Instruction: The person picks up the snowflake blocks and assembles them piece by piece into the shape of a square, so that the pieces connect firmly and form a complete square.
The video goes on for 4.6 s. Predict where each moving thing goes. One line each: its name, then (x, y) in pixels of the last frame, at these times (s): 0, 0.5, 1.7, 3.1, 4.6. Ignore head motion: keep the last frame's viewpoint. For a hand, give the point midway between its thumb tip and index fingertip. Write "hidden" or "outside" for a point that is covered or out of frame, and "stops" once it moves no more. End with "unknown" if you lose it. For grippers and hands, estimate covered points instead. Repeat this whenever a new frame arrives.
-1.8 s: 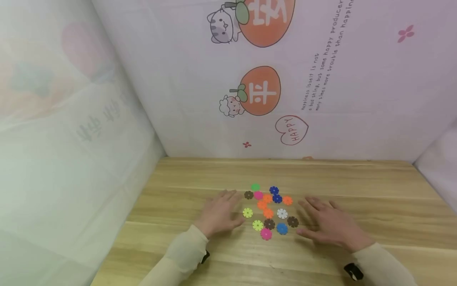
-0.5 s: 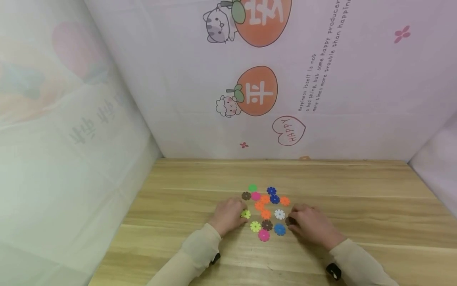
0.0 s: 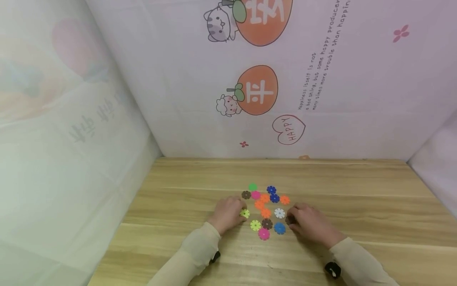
yellow snowflake block: (245, 213) (244, 215) (258, 214) (264, 222) (257, 219)
brown snowflake block: (291, 220) (292, 219) (287, 213) (273, 221) (264, 220)
left hand: (250, 216) (250, 217) (262, 213) (268, 220) (261, 218)
right hand: (294, 223) (294, 225) (292, 213) (278, 224) (282, 225)

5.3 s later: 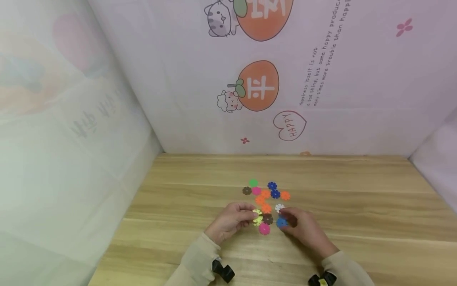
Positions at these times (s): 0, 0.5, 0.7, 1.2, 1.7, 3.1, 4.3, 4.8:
yellow snowflake block: (257, 215) (258, 216) (258, 216) (261, 215) (263, 218) (257, 219) (243, 219) (243, 218)
brown snowflake block: (265, 215) (265, 216) (265, 216) (269, 215) (272, 218) (266, 218) (252, 218) (251, 217)
light blue snowflake block: (282, 223) (288, 222) (288, 221) (288, 216) (285, 217) (274, 218) (261, 218) (259, 217)
left hand: (262, 214) (263, 214) (263, 215) (266, 214) (268, 216) (263, 217) (248, 217) (248, 216)
right hand: (284, 220) (289, 222) (290, 220) (291, 212) (287, 214) (278, 215) (270, 227) (266, 226)

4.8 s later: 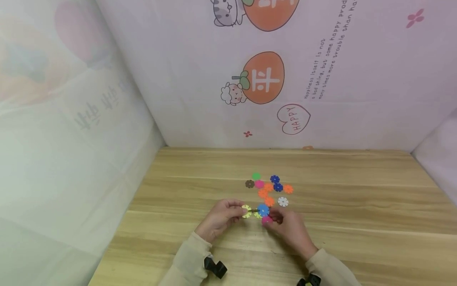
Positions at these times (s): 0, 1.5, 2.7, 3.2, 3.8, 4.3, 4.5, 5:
yellow snowflake block: (246, 211) (247, 212) (248, 215) (250, 215) (252, 219) (250, 214) stops
brown snowflake block: (255, 211) (256, 212) (257, 216) (258, 217) (260, 221) (258, 215) stops
light blue snowflake block: (264, 211) (265, 212) (267, 216) (268, 219) (270, 222) (268, 216) stops
pink snowflake block: (267, 221) (276, 213) (278, 217) (278, 219) (278, 222) (276, 216) stops
left hand: (251, 210) (253, 211) (254, 213) (257, 214) (258, 217) (256, 213) stops
right hand: (269, 219) (278, 214) (281, 213) (281, 216) (281, 218) (281, 211) (284, 205) (295, 198)

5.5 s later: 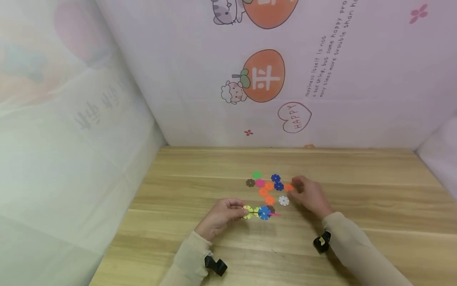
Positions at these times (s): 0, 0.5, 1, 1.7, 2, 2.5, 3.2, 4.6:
orange snowflake block: (288, 188) (289, 187) (290, 189) (295, 193) (296, 194) (289, 204) (286, 212) (283, 212)
right hand: (295, 186) (294, 186) (294, 188) (299, 193) (301, 193) (294, 205) (290, 211) (286, 211)

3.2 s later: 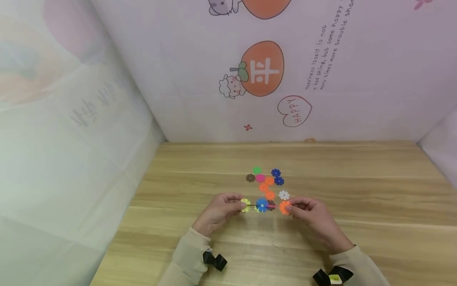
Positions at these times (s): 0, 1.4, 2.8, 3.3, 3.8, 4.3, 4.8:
yellow snowflake block: (245, 206) (247, 206) (246, 207) (245, 207) (247, 216) (248, 232) (247, 241)
brown snowflake block: (253, 206) (255, 206) (254, 206) (253, 206) (255, 216) (254, 229) (252, 237)
light blue snowflake block: (262, 205) (264, 206) (263, 206) (262, 206) (264, 214) (262, 226) (258, 231)
pink snowflake block: (272, 207) (274, 208) (273, 206) (271, 207) (272, 213) (268, 221) (264, 226)
orange snowflake block: (286, 208) (283, 208) (281, 207) (279, 207) (281, 212) (275, 218) (270, 220)
left hand: (250, 204) (252, 204) (252, 205) (250, 206) (253, 212) (272, 217) (274, 218)
right hand: (290, 207) (286, 207) (286, 206) (284, 205) (285, 209) (279, 215) (273, 216)

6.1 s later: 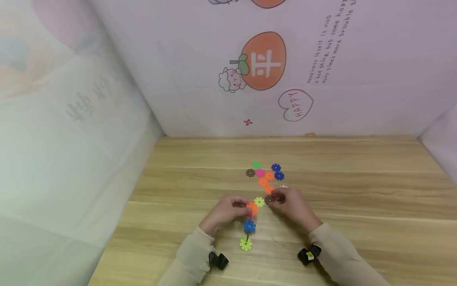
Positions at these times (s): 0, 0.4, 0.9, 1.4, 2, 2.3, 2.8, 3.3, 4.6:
yellow snowflake block: (246, 245) (247, 245) (248, 244) (249, 244) (253, 244) (253, 244) (254, 245) (256, 247) (254, 249)
brown snowflake block: (270, 200) (270, 200) (272, 202) (276, 202) (272, 205) (269, 206) (265, 208) (265, 209) (262, 210)
right hand: (275, 200) (274, 201) (276, 202) (280, 203) (277, 204) (273, 205) (270, 210) (270, 212) (267, 214)

